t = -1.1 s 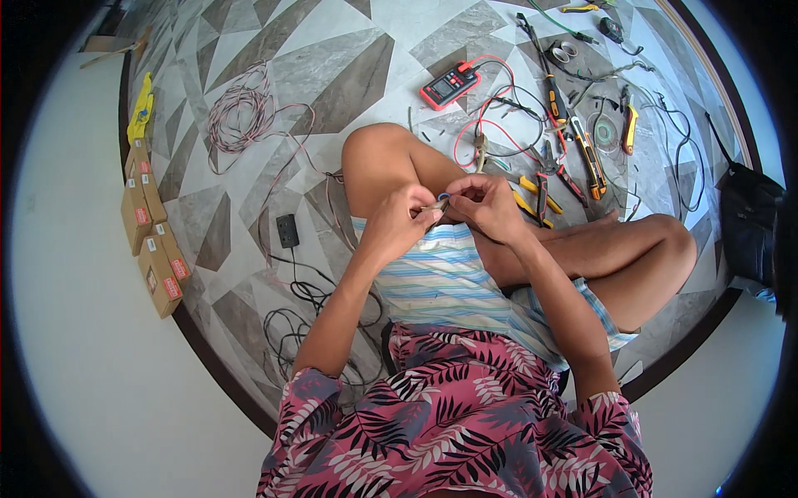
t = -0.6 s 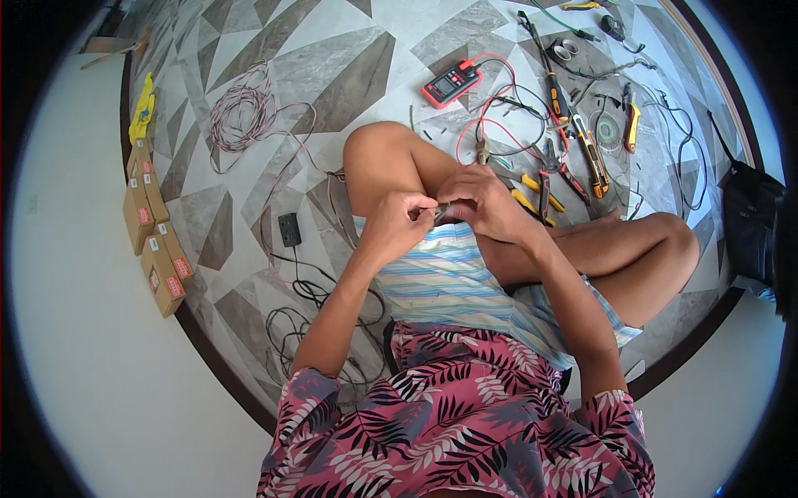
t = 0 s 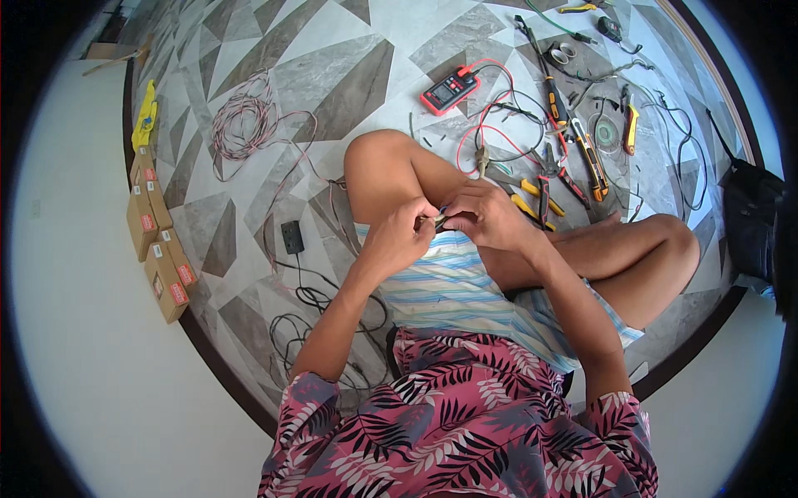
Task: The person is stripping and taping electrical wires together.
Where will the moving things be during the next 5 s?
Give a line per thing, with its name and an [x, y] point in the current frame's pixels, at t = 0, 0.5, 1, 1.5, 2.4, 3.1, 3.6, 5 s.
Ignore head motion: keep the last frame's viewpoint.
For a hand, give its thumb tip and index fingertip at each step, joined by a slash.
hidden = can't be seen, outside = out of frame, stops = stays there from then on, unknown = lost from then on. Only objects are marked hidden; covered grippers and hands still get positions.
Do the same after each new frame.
short bundle of spliced electrical wires: [440, 220] [417, 229] [418, 227] [418, 226] [417, 226] [430, 201] [408, 197] [400, 214]
left hand: [432, 222]/[431, 218] [431, 102]/[441, 81] [425, 103]/[448, 88] [421, 98]/[447, 88] [415, 106]/[422, 70] [379, 235]/[375, 214] [346, 214]/[347, 201] [371, 244]/[369, 243]
right hand: [452, 228]/[452, 215] [447, 228]/[447, 216] [443, 227]/[444, 216] [442, 226]/[444, 214] [445, 225]/[447, 213] [465, 204]/[462, 183] [455, 195]/[453, 182] [426, 206]/[425, 193]

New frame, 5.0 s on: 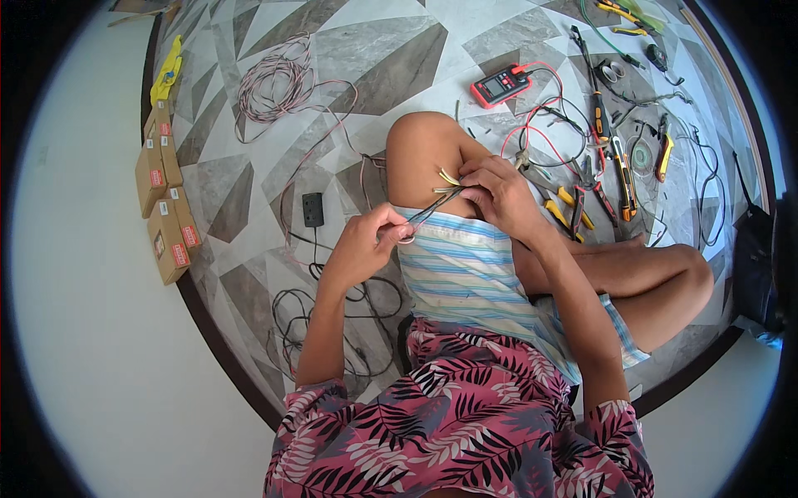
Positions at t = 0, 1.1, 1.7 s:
short bundle of spliced electrical wires: [439, 202] [440, 184] [431, 179]
left hand: [404, 227]/[401, 226] [426, 196]/[422, 195] [398, 180]/[396, 173]
right hand: [466, 197]/[467, 184] [481, 195]/[481, 174] [476, 188]/[474, 177]

